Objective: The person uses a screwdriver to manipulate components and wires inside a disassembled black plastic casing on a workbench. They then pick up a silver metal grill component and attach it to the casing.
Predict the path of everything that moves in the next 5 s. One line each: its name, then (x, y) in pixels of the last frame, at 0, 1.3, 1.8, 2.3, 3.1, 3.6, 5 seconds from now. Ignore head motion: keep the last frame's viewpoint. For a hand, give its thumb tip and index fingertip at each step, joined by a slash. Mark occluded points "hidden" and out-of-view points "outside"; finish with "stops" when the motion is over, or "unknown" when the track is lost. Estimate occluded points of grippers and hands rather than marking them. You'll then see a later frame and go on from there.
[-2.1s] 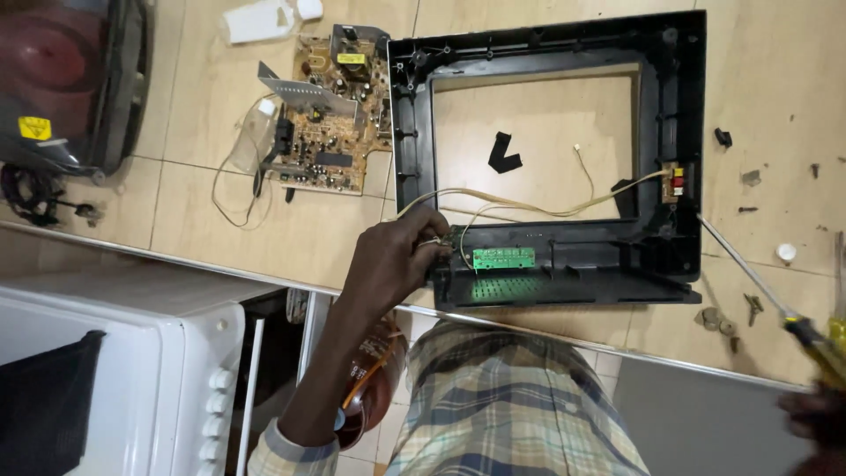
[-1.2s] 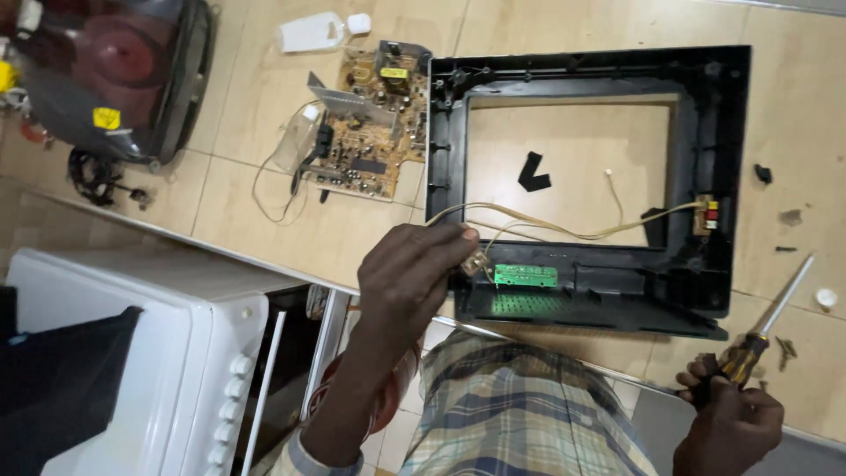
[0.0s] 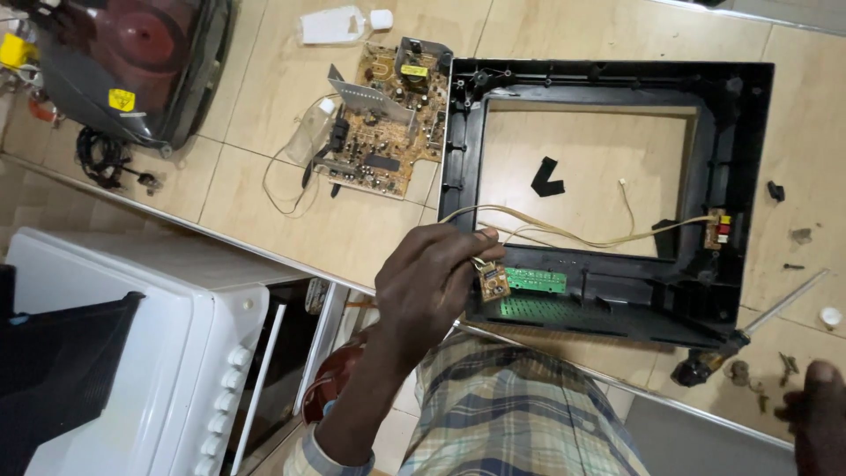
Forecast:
small wired circuit board: (493, 282) (429, 253) (428, 255) (426, 256) (396, 271) (395, 301) (409, 319)
small clear silvery piece: (801, 235) (801, 235) (801, 235) (801, 235) (833, 244) outside (683, 321)
left hand: (475, 247)/(484, 234) (436, 262)/(438, 247) (434, 265)/(441, 257) (425, 267)/(441, 260) (402, 280)/(405, 267) (400, 314)/(400, 301) (403, 335)/(414, 324)
right hand: (803, 369)/(789, 380) (534, 288)/(529, 285) (563, 267)/(563, 254) (775, 321)/(772, 310) (803, 242)/(817, 223) outside (689, 342)/(679, 306)

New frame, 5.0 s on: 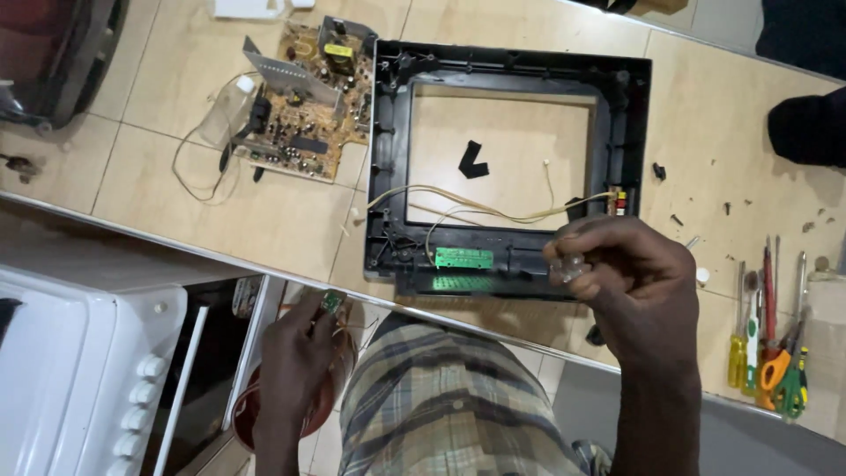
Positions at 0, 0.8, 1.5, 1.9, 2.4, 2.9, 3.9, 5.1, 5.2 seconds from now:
small wired circuit board: (332, 303) (317, 260) (411, 217) (376, 228) (344, 268) (338, 267) (338, 265) stops
small clear silvery piece: (570, 268) (460, 218) (468, 223) (483, 229) hidden hidden hidden (417, 250) (425, 252)
left hand: (325, 319)/(337, 308) (313, 268)/(326, 261) (423, 233)/(419, 217) (398, 227)/(400, 222) (362, 256)/(356, 259) (354, 255)/(349, 261) (355, 252)/(346, 254) stops
right hand: (571, 281)/(566, 255) (447, 205)/(464, 214) (460, 235)/(456, 221) (483, 237)/(474, 229) (428, 253)/(426, 245) (424, 252)/(426, 248) (419, 254)/(423, 245) (422, 245)/(412, 244) (425, 245)/(417, 245)

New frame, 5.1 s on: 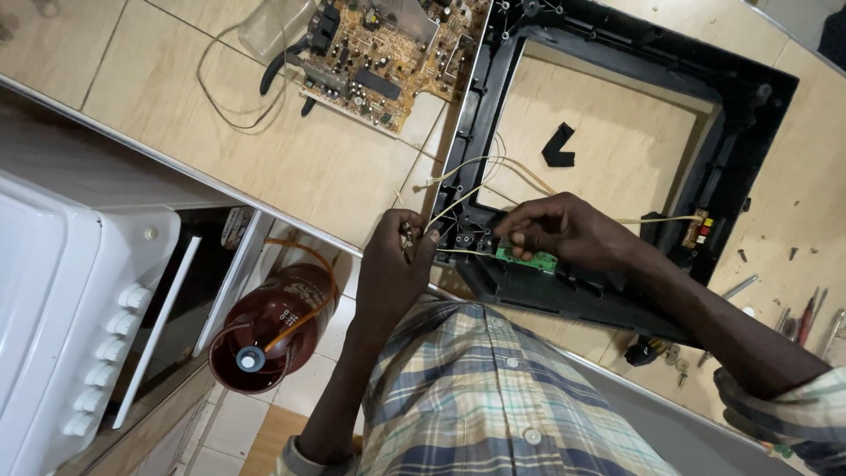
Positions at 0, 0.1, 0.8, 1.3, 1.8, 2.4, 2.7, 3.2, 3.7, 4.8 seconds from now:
small clear silvery piece: (494, 241) (503, 244) (504, 246) (497, 244) (491, 241) (493, 240) (496, 237) (512, 234) (494, 239) (491, 234)
right hand: (510, 240)/(496, 235) (512, 240)/(500, 237) (514, 246)/(503, 239) (502, 248)/(500, 239) (495, 246)/(496, 239) (497, 245)/(496, 239) (502, 240)/(503, 234) (519, 227)/(507, 220) (502, 246)/(496, 235) (501, 232)/(498, 232)

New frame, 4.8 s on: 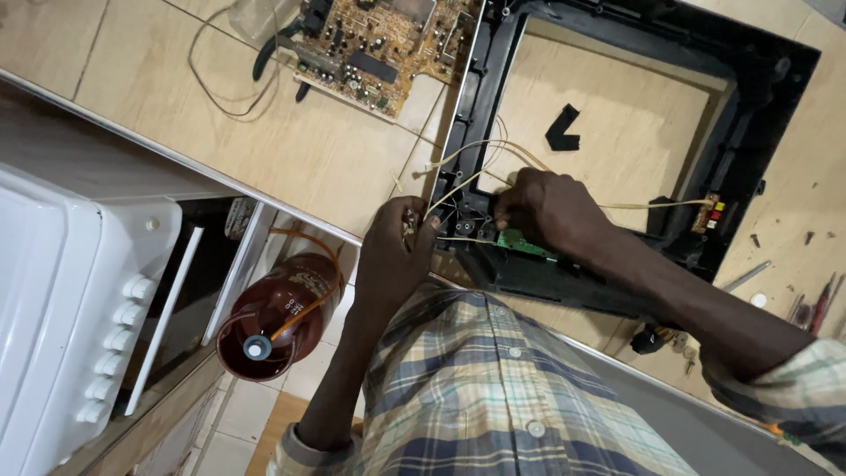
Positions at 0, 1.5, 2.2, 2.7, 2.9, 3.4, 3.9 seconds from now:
small wired circuit board: (410, 223) (427, 201) stops
left hand: (437, 217)/(422, 206) (441, 213)/(439, 185) stops

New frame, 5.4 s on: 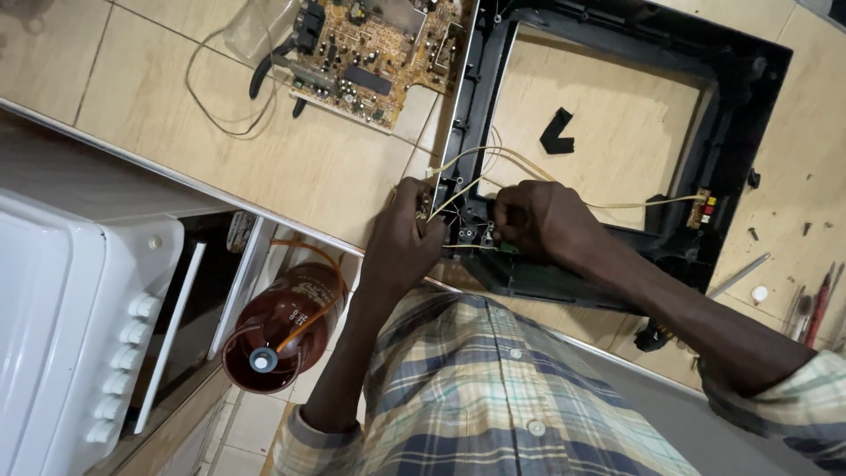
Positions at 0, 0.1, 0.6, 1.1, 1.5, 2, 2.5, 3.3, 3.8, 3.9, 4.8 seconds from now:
small clear silvery piece: (489, 233) (491, 232) (490, 235) (491, 232) (511, 222) (525, 225) (522, 230) (512, 238) (505, 229) stops
right hand: (500, 233)/(503, 228) (501, 232)/(506, 228) (500, 238)/(508, 228) (497, 227)/(512, 224) (522, 221)/(505, 214) (530, 238)/(520, 218) (522, 246)/(510, 216) (516, 246)/(505, 227) (512, 241)/(513, 224) (502, 241)/(508, 225) (511, 232)/(506, 234)

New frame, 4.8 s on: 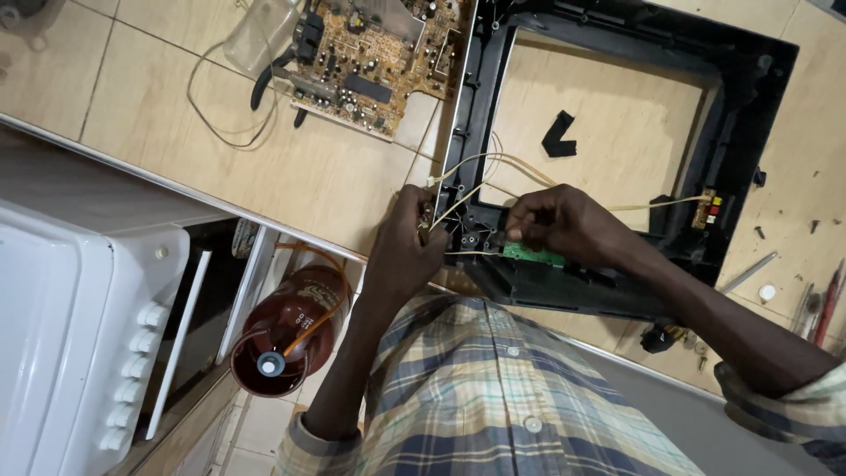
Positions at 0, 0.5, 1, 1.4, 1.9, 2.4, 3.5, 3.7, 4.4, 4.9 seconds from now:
small clear silvery piece: (505, 234) (501, 235) (500, 235) (500, 236) (507, 237) (510, 240) (494, 246) (501, 245) (519, 239) (523, 243)
right hand: (514, 238)/(509, 241) (506, 239)/(505, 236) (506, 236)/(503, 234) (506, 235)/(502, 235) (514, 234)/(505, 232) (513, 246)/(505, 238) (503, 261)/(495, 253) (504, 254)/(500, 244) (524, 248)/(514, 234) (523, 255)/(515, 228)

